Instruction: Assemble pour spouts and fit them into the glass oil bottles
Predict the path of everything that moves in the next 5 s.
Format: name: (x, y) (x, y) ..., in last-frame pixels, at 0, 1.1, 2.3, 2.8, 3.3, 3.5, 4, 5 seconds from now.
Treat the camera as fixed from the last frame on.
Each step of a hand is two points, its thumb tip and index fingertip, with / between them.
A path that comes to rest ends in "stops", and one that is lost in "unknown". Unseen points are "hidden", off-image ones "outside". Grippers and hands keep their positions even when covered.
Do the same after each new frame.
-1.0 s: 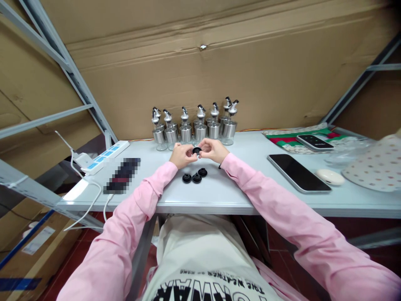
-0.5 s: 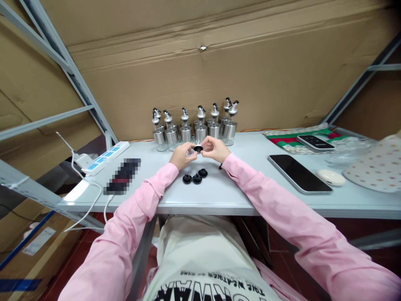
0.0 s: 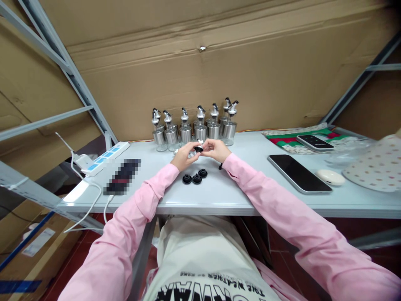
black spout lever: hidden (222, 151) (202, 145) (201, 145) (199, 146) (199, 145) (200, 145) (207, 139)
left hand: (198, 154)/(201, 146) (196, 154)/(198, 144) (198, 158)/(200, 140) (198, 158)/(201, 142) (194, 158)/(197, 143) (194, 158)/(198, 143) (194, 157)/(198, 143) (190, 147)/(191, 138)
right hand: (198, 154)/(203, 150) (224, 153)/(225, 150) (203, 150)/(207, 149) (202, 152)/(206, 150) (201, 152)/(202, 149) (200, 153)/(200, 153) (202, 148)/(199, 149) (206, 138)/(207, 142)

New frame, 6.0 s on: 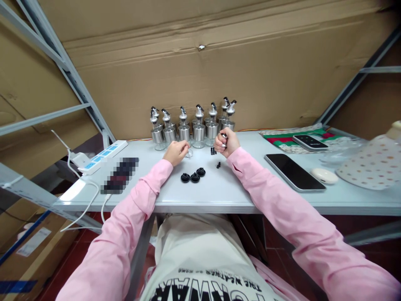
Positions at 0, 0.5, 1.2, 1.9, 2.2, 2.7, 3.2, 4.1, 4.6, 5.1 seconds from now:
silver pour spout with black stopper: (224, 140) (226, 141) (226, 140) (224, 141) (225, 139) (224, 139) (225, 133) (202, 124) (201, 128) (203, 130)
black spout lever: (224, 136) (227, 137) (228, 136) (225, 136) (226, 135) (225, 135) (229, 127) (202, 116) (200, 121) (202, 123)
glass oil bottle with steel sleeve: hidden hidden hidden hidden (172, 95) (196, 140) (200, 149) (201, 151) stops
left hand: (187, 147)/(188, 150) (178, 140)/(178, 133) (172, 113)/(172, 106) (179, 105)/(176, 109) (175, 70)/(169, 61) (201, 118)/(195, 119) (207, 134)/(200, 134) (207, 138)/(198, 127) (209, 138)/(201, 131) (209, 138)/(203, 131)
right hand: (219, 131)/(226, 139) (222, 128)/(223, 135) (224, 131)/(224, 134) (223, 131)/(222, 134) (223, 128)/(223, 133) (222, 126)/(221, 134) (233, 114)/(227, 128) (198, 104)/(201, 122) (195, 110)/(199, 125) (198, 109)/(202, 127)

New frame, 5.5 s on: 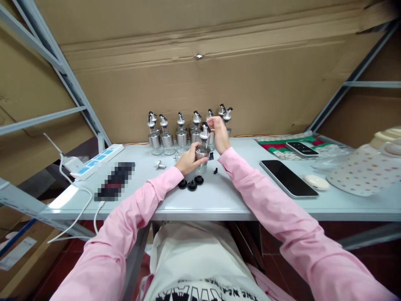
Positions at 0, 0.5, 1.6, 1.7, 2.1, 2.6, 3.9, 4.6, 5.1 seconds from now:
silver pour spout with black stopper: (204, 134) (161, 114) (164, 116) stops
black spout lever: (204, 126) (159, 108) (164, 113) stops
glass oil bottle with steel sleeve: (202, 156) (165, 136) hidden hidden hidden hidden hidden hidden hidden
silver pour spout: (160, 166) (160, 166) (160, 166) (165, 164) (185, 159) (191, 156) (195, 154) (198, 151) (199, 152)
small black plug: (215, 172) (215, 172) (215, 172) (215, 172) (215, 172) (215, 172) (204, 154) hidden hidden
left hand: (206, 158)/(200, 144) (171, 133)/(162, 126) (168, 166)/(163, 158) (167, 170)/(166, 163) (191, 163)/(186, 158) (195, 162)/(193, 153) (193, 163)/(197, 157) (195, 162)/(200, 154) (196, 162)/(202, 155)
right hand: (218, 117)/(207, 125) (238, 119)/(228, 121) (225, 124)/(223, 128) (224, 124)/(223, 128) (202, 145)/(203, 146) (193, 154)/(195, 153) (205, 157)/(203, 155) (202, 146)/(199, 148) (202, 146)/(199, 148)

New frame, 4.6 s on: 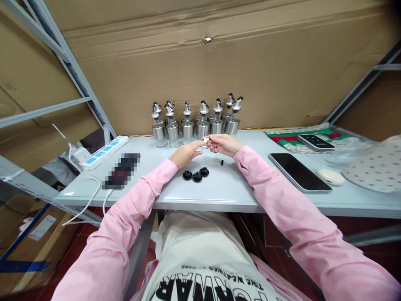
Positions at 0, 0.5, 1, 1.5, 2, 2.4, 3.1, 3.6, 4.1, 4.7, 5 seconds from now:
silver pour spout: (205, 141) (206, 142) (210, 135) (211, 135) (211, 135) (205, 139) (203, 139) (203, 141) stops
round black stopper: (204, 171) (204, 171) (204, 171) (204, 172) (203, 155) (198, 141) (198, 141) (200, 143) (200, 147) stops
left hand: (201, 154)/(206, 146) (202, 154)/(207, 146) (194, 148)/(196, 148) (206, 168)/(208, 169) (201, 153)/(201, 154) (192, 140)/(191, 142) (193, 141)/(191, 142) (197, 148)/(198, 136) (196, 154)/(202, 143) stops
right hand: (208, 137)/(205, 139) (208, 137)/(205, 140) (213, 126)/(212, 132) (214, 126)/(211, 132) (217, 127)/(214, 133) (208, 136)/(210, 136) (209, 135)/(210, 135) (207, 136)/(210, 137) (203, 138)/(209, 141) stops

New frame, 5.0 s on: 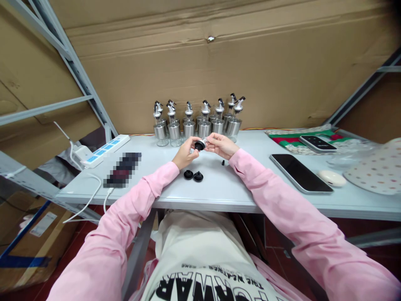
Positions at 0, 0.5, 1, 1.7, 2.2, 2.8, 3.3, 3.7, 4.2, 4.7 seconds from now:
silver pour spout: (202, 143) (202, 143) (197, 146) (197, 148) (198, 152) (200, 148) stops
black spout lever: hidden hidden hidden hidden hidden hidden hidden (219, 148) (218, 149) (214, 141)
left hand: (196, 152)/(200, 142) (196, 152)/(199, 143) (198, 146)/(199, 141) (197, 149)/(193, 152) (196, 152)/(191, 154) (198, 150)/(194, 149) (201, 150)/(200, 142) (197, 153)/(200, 145) (200, 152)/(200, 144) (199, 155)/(198, 135)
right hand: (205, 138)/(210, 141) (204, 139)/(210, 142) (200, 147)/(201, 142) (198, 151)/(201, 145) (200, 153)/(200, 146) (201, 151)/(203, 142) (203, 148)/(203, 142) (221, 146)/(219, 146) (220, 149)/(224, 150) (217, 145)/(218, 146)

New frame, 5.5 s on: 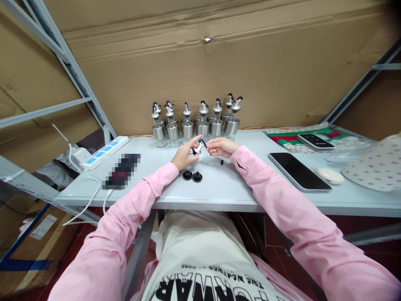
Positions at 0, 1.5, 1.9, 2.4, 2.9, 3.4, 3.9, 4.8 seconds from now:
right hand: (205, 148)/(207, 146) (199, 152)/(201, 151) (200, 153)/(203, 156) (200, 154)/(202, 157) (202, 153)/(203, 157) (199, 150)/(208, 154) (202, 152)/(210, 154) (201, 145)/(200, 146)

